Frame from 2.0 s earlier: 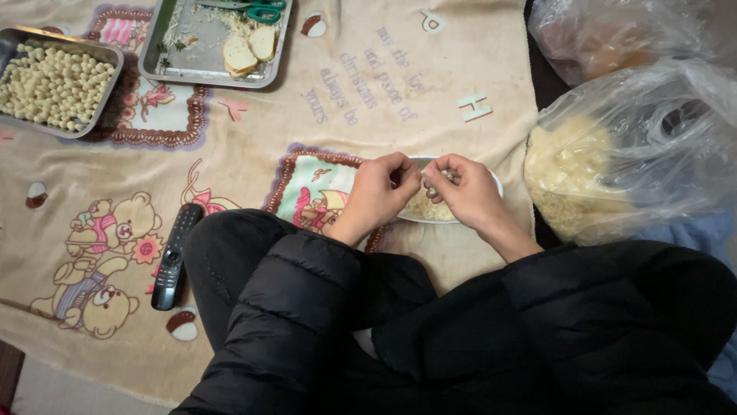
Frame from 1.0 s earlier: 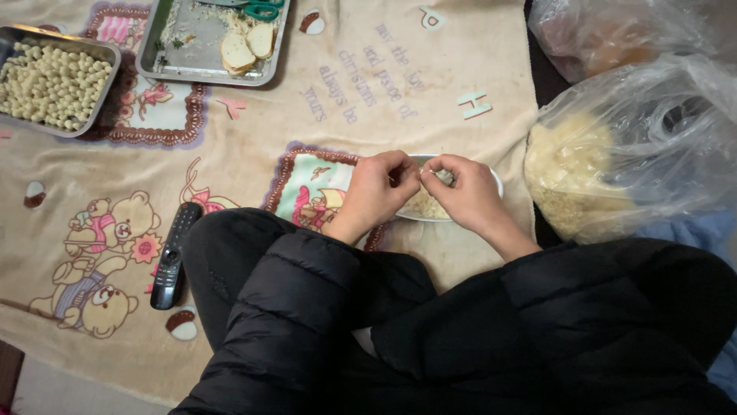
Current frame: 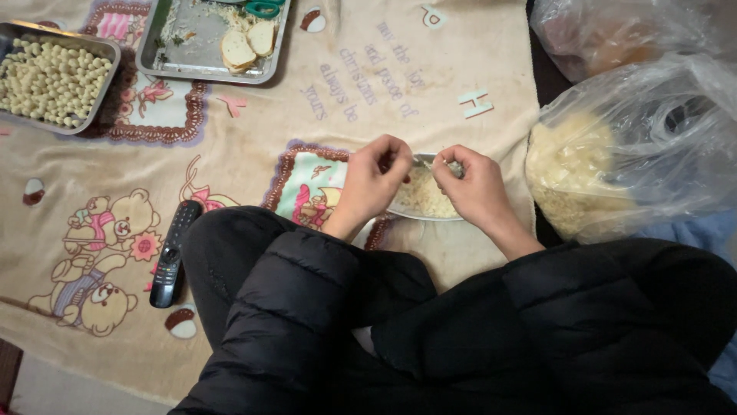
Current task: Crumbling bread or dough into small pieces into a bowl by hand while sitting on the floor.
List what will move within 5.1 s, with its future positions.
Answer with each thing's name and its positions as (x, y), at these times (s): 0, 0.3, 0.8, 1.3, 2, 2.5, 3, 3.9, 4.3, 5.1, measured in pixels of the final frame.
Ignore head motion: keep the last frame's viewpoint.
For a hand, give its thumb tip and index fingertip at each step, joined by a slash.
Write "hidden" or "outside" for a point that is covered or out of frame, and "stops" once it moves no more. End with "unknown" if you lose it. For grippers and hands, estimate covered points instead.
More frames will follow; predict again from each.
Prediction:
small piece of white bread: (450, 168) (450, 169) (434, 177) (436, 172) (437, 173) (441, 169) (450, 162) (440, 171) (450, 167) (439, 168)
left hand: (408, 157)/(410, 159) (413, 162)/(410, 161) (412, 166)/(412, 162) (419, 177)/(418, 166) (421, 185)/(416, 177) (424, 186)/(421, 174) (407, 160)/(409, 156) (416, 171)/(415, 168) (410, 160)/(409, 168) (413, 168)/(412, 169)
right hand: (435, 166)/(434, 170) (433, 167)/(430, 167) (430, 165)/(426, 169) (434, 180)/(427, 153) (435, 189)/(427, 153) (430, 180)/(431, 152) (443, 172)/(436, 151) (423, 168)/(425, 171) (432, 163)/(433, 163) (425, 167)/(425, 166)

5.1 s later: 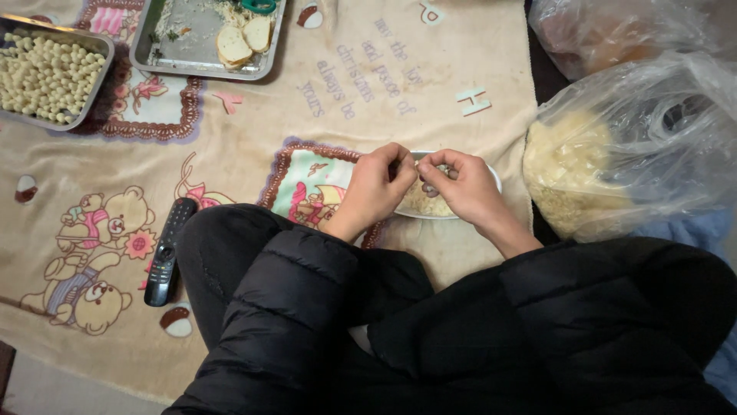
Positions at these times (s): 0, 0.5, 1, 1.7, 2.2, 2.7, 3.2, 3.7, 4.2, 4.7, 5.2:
left hand: (412, 169)/(410, 170) (414, 170)/(414, 172) (402, 157)/(407, 165) (410, 172)/(407, 165) (412, 170)/(414, 166) (422, 180)/(418, 169) (408, 161)/(407, 158) (410, 162)/(411, 158) (412, 166)/(414, 160) (399, 152)/(399, 150) (412, 173)/(409, 169)
right hand: (424, 168)/(423, 167) (422, 172)/(422, 173) (433, 163)/(429, 167) (445, 154)/(432, 151) (431, 176)/(432, 158) (435, 176)/(432, 153) (441, 175)/(438, 153) (442, 168)/(437, 150) (420, 171)/(420, 171) (424, 167)/(425, 169) (423, 174)/(424, 168)

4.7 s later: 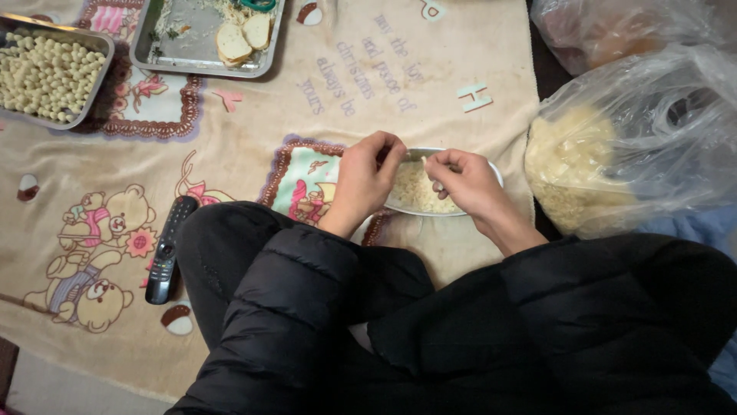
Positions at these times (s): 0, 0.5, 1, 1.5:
left hand: (402, 152)/(402, 151) (415, 173)/(412, 169) (397, 155)/(400, 154) (412, 172)/(409, 173)

